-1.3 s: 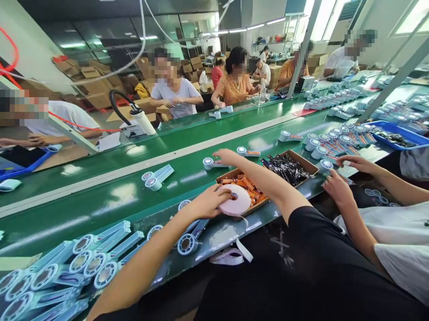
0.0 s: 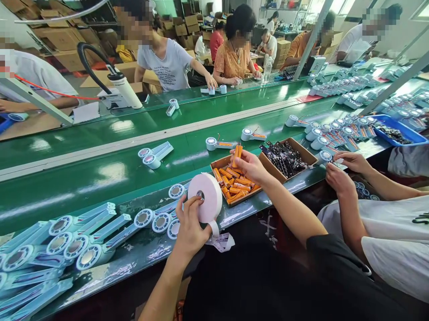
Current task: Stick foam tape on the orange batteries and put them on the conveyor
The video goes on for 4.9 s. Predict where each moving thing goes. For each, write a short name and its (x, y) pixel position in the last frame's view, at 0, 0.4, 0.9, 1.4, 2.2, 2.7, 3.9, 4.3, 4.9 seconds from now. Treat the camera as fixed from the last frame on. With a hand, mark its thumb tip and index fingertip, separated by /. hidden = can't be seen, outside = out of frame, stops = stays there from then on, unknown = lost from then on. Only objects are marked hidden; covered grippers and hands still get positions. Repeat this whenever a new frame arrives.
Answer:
white foam tape roll: (204, 197) (208, 199) (209, 200) (218, 206) (226, 200) (237, 185) stops
orange battery: (237, 155) (237, 179) (238, 182) (240, 185) (257, 183) (285, 189) (222, 143) (230, 141) (246, 138)
light blue fan housing: (156, 158) (156, 158) (156, 158) (156, 158) (156, 158) (156, 158) (210, 146) (213, 147) (239, 138)
left hand: (207, 216)/(203, 202) (203, 215)/(209, 205) (204, 217)/(212, 204) (206, 219)/(220, 210) (234, 221)/(242, 206) (212, 162)/(211, 161) (212, 145)/(212, 146) (213, 142)/(213, 145) (234, 199)/(242, 176)
right hand: (234, 157)/(229, 152) (239, 190)/(229, 175) (244, 171)/(247, 186) (237, 184)/(235, 186) (263, 177)/(260, 173) (281, 184)/(284, 174) (220, 143)/(220, 140) (219, 152)/(216, 149) (238, 146)/(234, 148)

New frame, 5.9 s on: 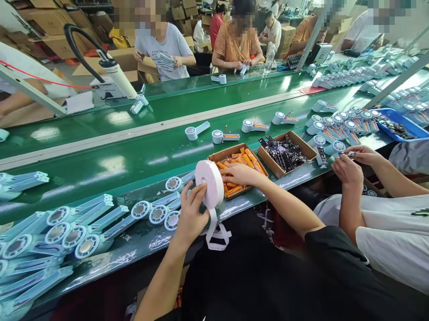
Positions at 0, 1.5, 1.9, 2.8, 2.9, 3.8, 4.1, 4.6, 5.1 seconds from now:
white foam tape roll: (209, 184) (209, 189) (221, 194) (232, 175) (232, 175) (232, 175) (232, 175) (211, 170) (199, 184)
orange battery: hidden (236, 174) (252, 169) (294, 143) (277, 123) hidden hidden (228, 130) (228, 130)
light blue fan housing: (196, 131) (196, 131) (196, 131) (214, 125) (210, 133) (223, 131) (229, 130) stops
left hand: (204, 203)/(209, 186) (197, 203)/(213, 192) (236, 209)/(231, 195) (214, 135)/(212, 134) (208, 142)/(208, 140) (212, 132)/(215, 133) (226, 141)/(228, 135) (205, 184)/(211, 169) (200, 200)/(200, 186)
right hand: (222, 179)/(218, 177) (237, 189)/(231, 170) (252, 169)/(251, 162) (298, 159)/(311, 150) (286, 137)/(293, 126) (214, 142)/(215, 140) (234, 132)/(230, 131) (229, 214)/(225, 215) (217, 173)/(215, 167)

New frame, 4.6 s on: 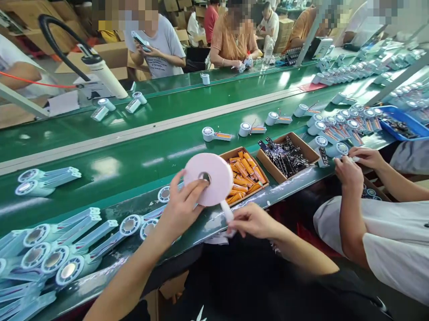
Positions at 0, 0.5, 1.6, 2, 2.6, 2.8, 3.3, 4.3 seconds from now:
white foam tape roll: (208, 179) (195, 194) (200, 200) (206, 195) (227, 200) stops
orange battery: hidden hidden (226, 171) (234, 193) (270, 156) (264, 177) (210, 134) (233, 156)
light blue fan housing: (166, 193) (166, 193) (166, 193) (166, 193) (166, 193) (184, 185) (198, 149) (224, 153)
left hand: (201, 196)/(207, 181) (196, 214)/(196, 200) (191, 219)/(204, 204) (195, 214)/(213, 199) (230, 228)/(232, 203) (196, 187)/(196, 179) (196, 153)/(199, 153) (218, 223)/(228, 205)
right hand: (229, 231)/(224, 231) (215, 180)/(213, 174) (228, 175)/(227, 167) (234, 197)/(227, 180) (286, 148)/(290, 140) (275, 175)/(281, 160) (215, 135)/(213, 125) (255, 163)/(251, 162)

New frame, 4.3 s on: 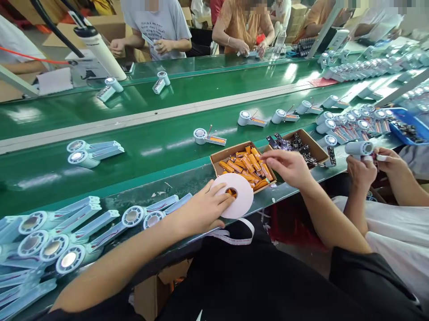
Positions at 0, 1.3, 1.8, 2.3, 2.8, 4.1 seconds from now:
white foam tape roll: (233, 195) (206, 187) (208, 195) (211, 195) (219, 190) (231, 187)
orange battery: hidden (225, 169) (245, 181) (244, 190) (253, 188) (272, 154)
left hand: (223, 218)/(234, 201) (202, 208)/(209, 190) (200, 213)/(214, 197) (202, 213)/(220, 200) (210, 208)/(231, 196) (193, 155)/(200, 149)
right hand: (267, 159)/(261, 157) (225, 174)/(225, 170) (248, 189)/(235, 171) (241, 197)/(237, 195) (249, 195)/(244, 191) (271, 163)/(286, 151)

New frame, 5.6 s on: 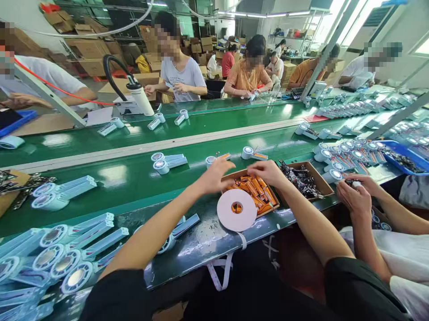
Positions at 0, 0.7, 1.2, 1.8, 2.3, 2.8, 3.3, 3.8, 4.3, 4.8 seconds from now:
white foam tape roll: (237, 210) (195, 218) (207, 225) (221, 232) (225, 231) (233, 236) (229, 237) (225, 221) (259, 267) (245, 214)
orange battery: hidden hidden hidden (249, 210) (271, 200) (260, 211) (258, 224) (259, 213) (307, 201) (313, 202)
left hand: (233, 183)/(235, 169) (205, 231)/(200, 217) unknown
right hand: (246, 170)/(246, 172) (236, 283)/(235, 285) (227, 263)/(228, 260) (250, 214)/(251, 209) (263, 198)/(264, 191) (266, 232)/(269, 239) (267, 232)/(264, 212) (254, 222)/(247, 212) (297, 203)/(291, 195) (309, 208)/(319, 192)

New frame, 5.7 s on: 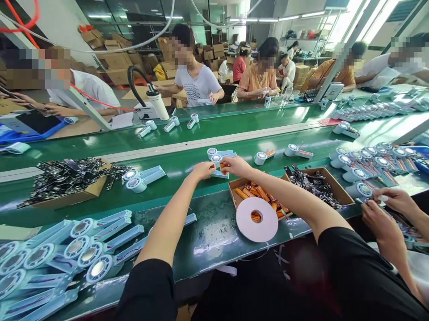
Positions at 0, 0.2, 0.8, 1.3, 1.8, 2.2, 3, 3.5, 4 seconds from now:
white foam tape roll: (257, 219) (257, 219) (257, 219) (257, 219) (241, 218) (198, 218) (226, 220) (254, 222) (253, 220)
orange battery: (222, 165) hidden hidden hidden (263, 174) stops
orange battery: hidden hidden hidden hidden hidden hidden (253, 214) (342, 172) (305, 231)
light blue fan housing: (216, 173) (219, 171) (222, 170) (232, 169) (252, 173) stops
left hand: (215, 169)/(215, 171) (217, 166)/(216, 168) (222, 166)/(218, 166) (231, 169)/(231, 162) (235, 232)/(243, 218) (203, 237)/(203, 223) (215, 235)/(234, 225) (249, 256)/(260, 226) (261, 154)/(258, 151)
right hand: (224, 170)/(222, 165) (224, 173)/(220, 170) (227, 176)/(228, 175) (240, 171)/(236, 168) (266, 266)/(251, 250) (245, 222)/(241, 218) (248, 215)/(247, 209) (346, 175)/(338, 171) (308, 230)/(307, 218)

